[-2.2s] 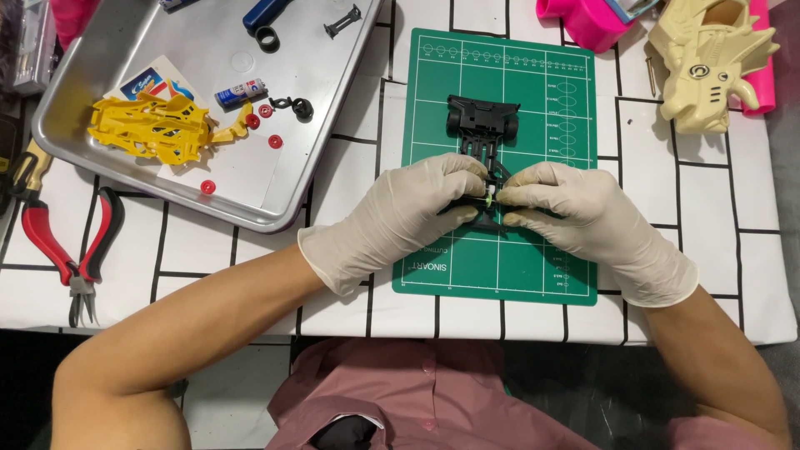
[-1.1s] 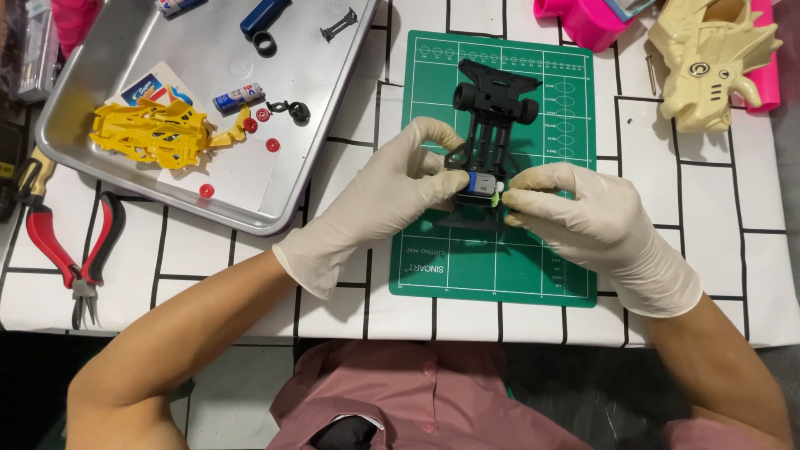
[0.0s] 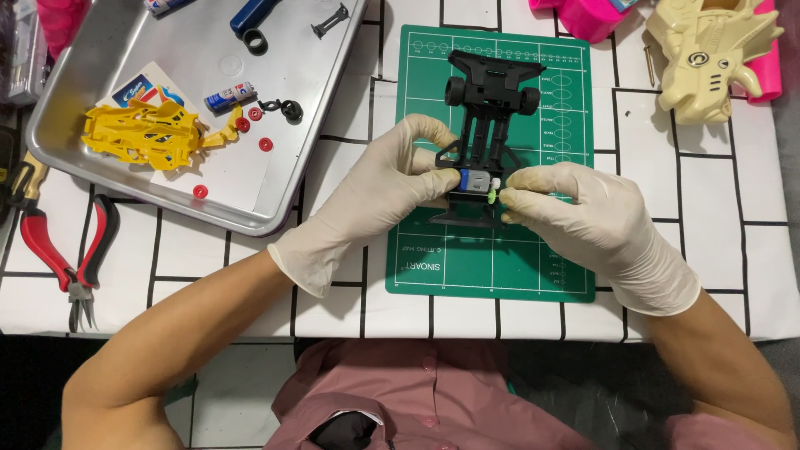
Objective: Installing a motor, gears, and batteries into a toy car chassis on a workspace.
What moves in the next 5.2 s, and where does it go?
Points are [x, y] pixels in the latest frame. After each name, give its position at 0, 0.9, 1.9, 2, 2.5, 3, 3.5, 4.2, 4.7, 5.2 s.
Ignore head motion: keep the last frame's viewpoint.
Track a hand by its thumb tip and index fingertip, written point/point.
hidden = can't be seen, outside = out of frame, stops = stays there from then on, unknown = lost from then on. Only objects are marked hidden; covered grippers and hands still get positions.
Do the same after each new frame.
black toy car chassis with motor: [484, 139] [479, 146] [475, 142] [477, 145] [470, 129] [505, 118] [512, 109] [516, 107] stops
black wheel hub: [292, 111] [292, 111] [292, 111] [292, 111] [292, 111] [292, 110] [292, 108] [299, 97] [373, 112] [461, 164]
left hand: [460, 180]/[454, 148] [467, 185]/[453, 135] [459, 187]/[458, 139] [464, 189]/[463, 143] [470, 178]/[456, 120] [427, 117]/[422, 122] [287, 125]/[306, 110] [290, 108]/[301, 81] [368, 123]/[382, 96] [462, 177]/[468, 150]
right hand: [508, 196]/[506, 187] [507, 209]/[509, 190] [533, 180]/[516, 111] [522, 177]/[498, 113] [459, 165]/[459, 118] [494, 161]/[494, 104] [499, 163]/[503, 101] [498, 151]/[504, 94] [497, 154]/[505, 101] [489, 156]/[510, 94]

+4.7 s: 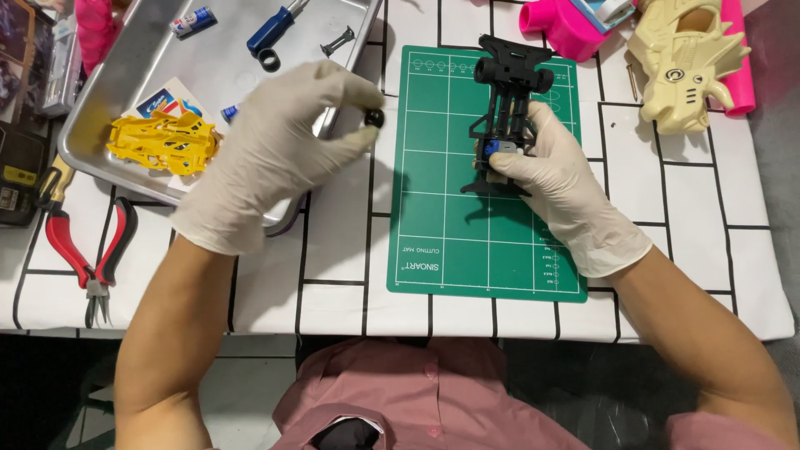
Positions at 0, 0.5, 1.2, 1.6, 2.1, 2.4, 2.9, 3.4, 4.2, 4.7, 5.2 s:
black wheel hub: [374, 119] [455, 169] stops
left hand: [370, 130]/[382, 105] [457, 181]/[462, 157] [459, 180]/[460, 157] [463, 182]/[460, 158] [462, 182]/[459, 156] [462, 186]/[462, 157] [462, 181]/[461, 156] [457, 174]/[455, 161] [465, 184]/[457, 155] [463, 170]/[457, 162] [462, 185]/[459, 161]
right hand: [488, 159]/[496, 112] [481, 162]/[500, 106] [471, 166]/[491, 102] [469, 164]/[489, 106] [470, 163]/[490, 112] [466, 164]/[486, 112] [465, 163]/[486, 114] [458, 166]/[485, 117] [457, 166]/[481, 120] [459, 156]/[489, 110] [457, 169]/[482, 128]

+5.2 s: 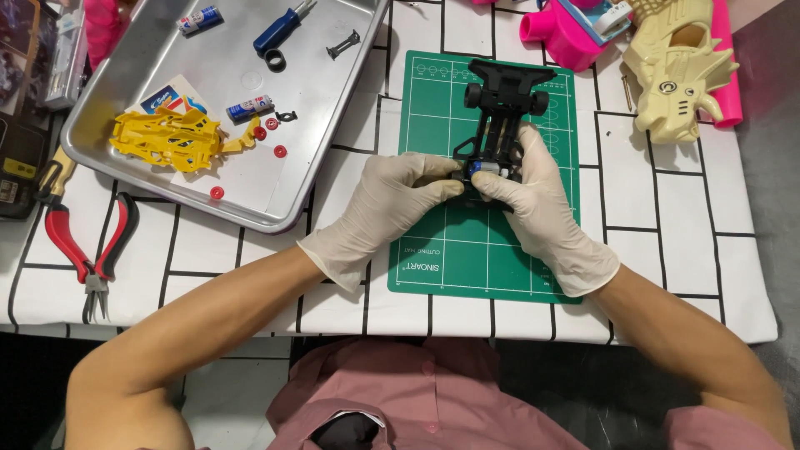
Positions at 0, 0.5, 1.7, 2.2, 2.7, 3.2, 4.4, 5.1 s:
black rubber tire ring: [275, 60] [275, 60] [275, 60] [275, 60] [275, 60] [275, 60] hidden [456, 168]
left hand: [464, 188]/[461, 165] [472, 186]/[463, 154] [459, 180]/[465, 155] [453, 177]/[456, 153] [456, 181]/[459, 157] [451, 176]/[450, 156] [324, 77]/[336, 70] [461, 186]/[459, 149]
right hand: [460, 172]/[485, 133] [465, 159]/[495, 112] [475, 165]/[491, 120] [492, 152]/[489, 105] [471, 180]/[481, 117] [473, 172]/[487, 126] [483, 166]/[487, 130] [478, 170]/[499, 120]

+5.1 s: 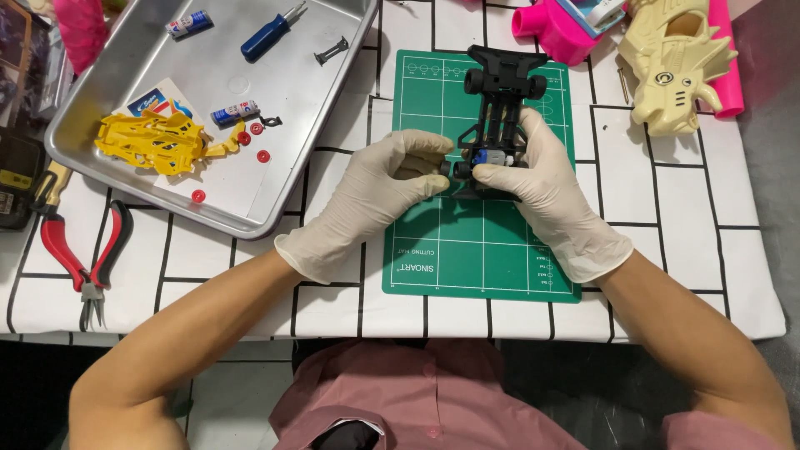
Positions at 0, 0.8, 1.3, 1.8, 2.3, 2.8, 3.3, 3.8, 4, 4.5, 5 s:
black rubber tire ring: [445, 167] [451, 173] [451, 172] [454, 175] [456, 177] [455, 181] [455, 180] [457, 173] stops
left hand: [452, 185]/[449, 147] [460, 193]/[453, 157] [462, 193]/[456, 158] [462, 194]/[456, 158] [461, 193]/[458, 162] [458, 197]/[457, 165] [462, 196]/[457, 164] [462, 188]/[452, 155] stops
right hand: [468, 168]/[489, 118] [460, 182]/[486, 118] [459, 181]/[486, 116] [456, 184]/[483, 114] [452, 188]/[480, 119] [443, 190]/[475, 121] [452, 186]/[481, 120] [453, 178]/[486, 116] stops

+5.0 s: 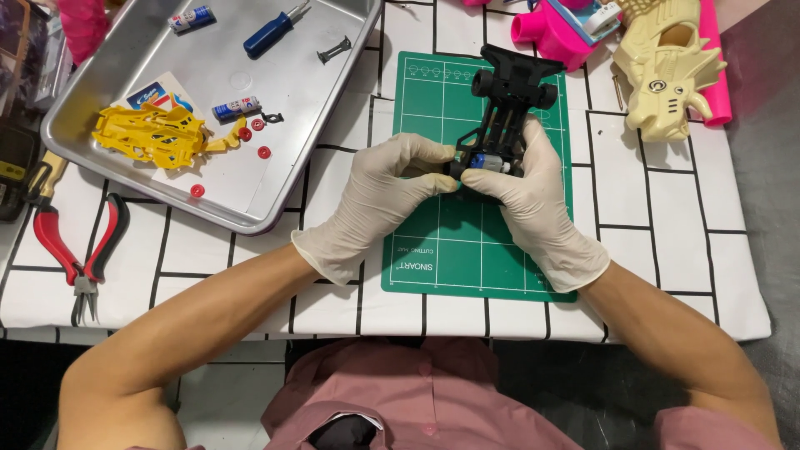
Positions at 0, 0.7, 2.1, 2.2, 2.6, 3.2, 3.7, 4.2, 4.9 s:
black toy car chassis with motor: [501, 124] [505, 126] [509, 126] [508, 129] [509, 137] [509, 146] [514, 132] [512, 128] [510, 141]
black rubber tire ring: [456, 169] [459, 170] [460, 166] [460, 172] [457, 179] [460, 186] [465, 169] [466, 175] [462, 186]
left hand: [464, 183]/[454, 152] [463, 183]/[461, 151] [464, 180]/[459, 151] [463, 184]/[459, 153] [465, 192]/[460, 162] [462, 198]/[459, 168] [469, 183]/[468, 151] [468, 190]/[464, 159] [464, 198]/[457, 172]
right hand: [458, 174]/[489, 123] [456, 174]/[495, 124] [459, 170]/[499, 126] [456, 175]/[495, 130] [456, 183]/[497, 139] [454, 190]/[497, 146] [464, 177]/[503, 132] [460, 180]/[497, 128] [455, 192]/[493, 145]

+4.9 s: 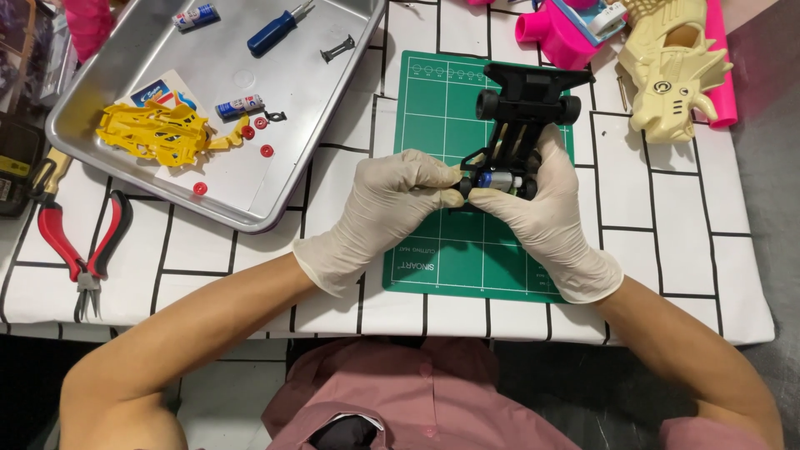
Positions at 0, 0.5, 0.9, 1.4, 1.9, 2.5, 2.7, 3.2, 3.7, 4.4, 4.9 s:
black toy car chassis with motor: [514, 141] [518, 139] [510, 121] [493, 124] [495, 121] [493, 129] [493, 129] [490, 131] [488, 141] [491, 130] [485, 142]
black rubber tire ring: [465, 186] [470, 184] [464, 162] [455, 168] [450, 166] [446, 174] [446, 174] [446, 182] [444, 193] [445, 179] [444, 194]
left hand: [467, 198]/[460, 173] [468, 195]/[465, 169] [468, 181]/[462, 153] [458, 175]/[453, 154] [445, 167]/[447, 152] [446, 168]/[445, 161] [447, 169]/[447, 161] [447, 179]/[443, 168] [444, 191]/[441, 178] [442, 172]/[443, 167] [444, 191]/[446, 179]
right hand: [457, 192]/[496, 145] [465, 187]/[503, 143] [482, 153]/[493, 117] [495, 158]/[482, 116] [520, 182]/[484, 113] [521, 191]/[480, 119] [523, 193]/[482, 118] [513, 195]/[477, 123] [515, 201]/[477, 134] [510, 191]/[474, 129] [512, 202]/[474, 137]

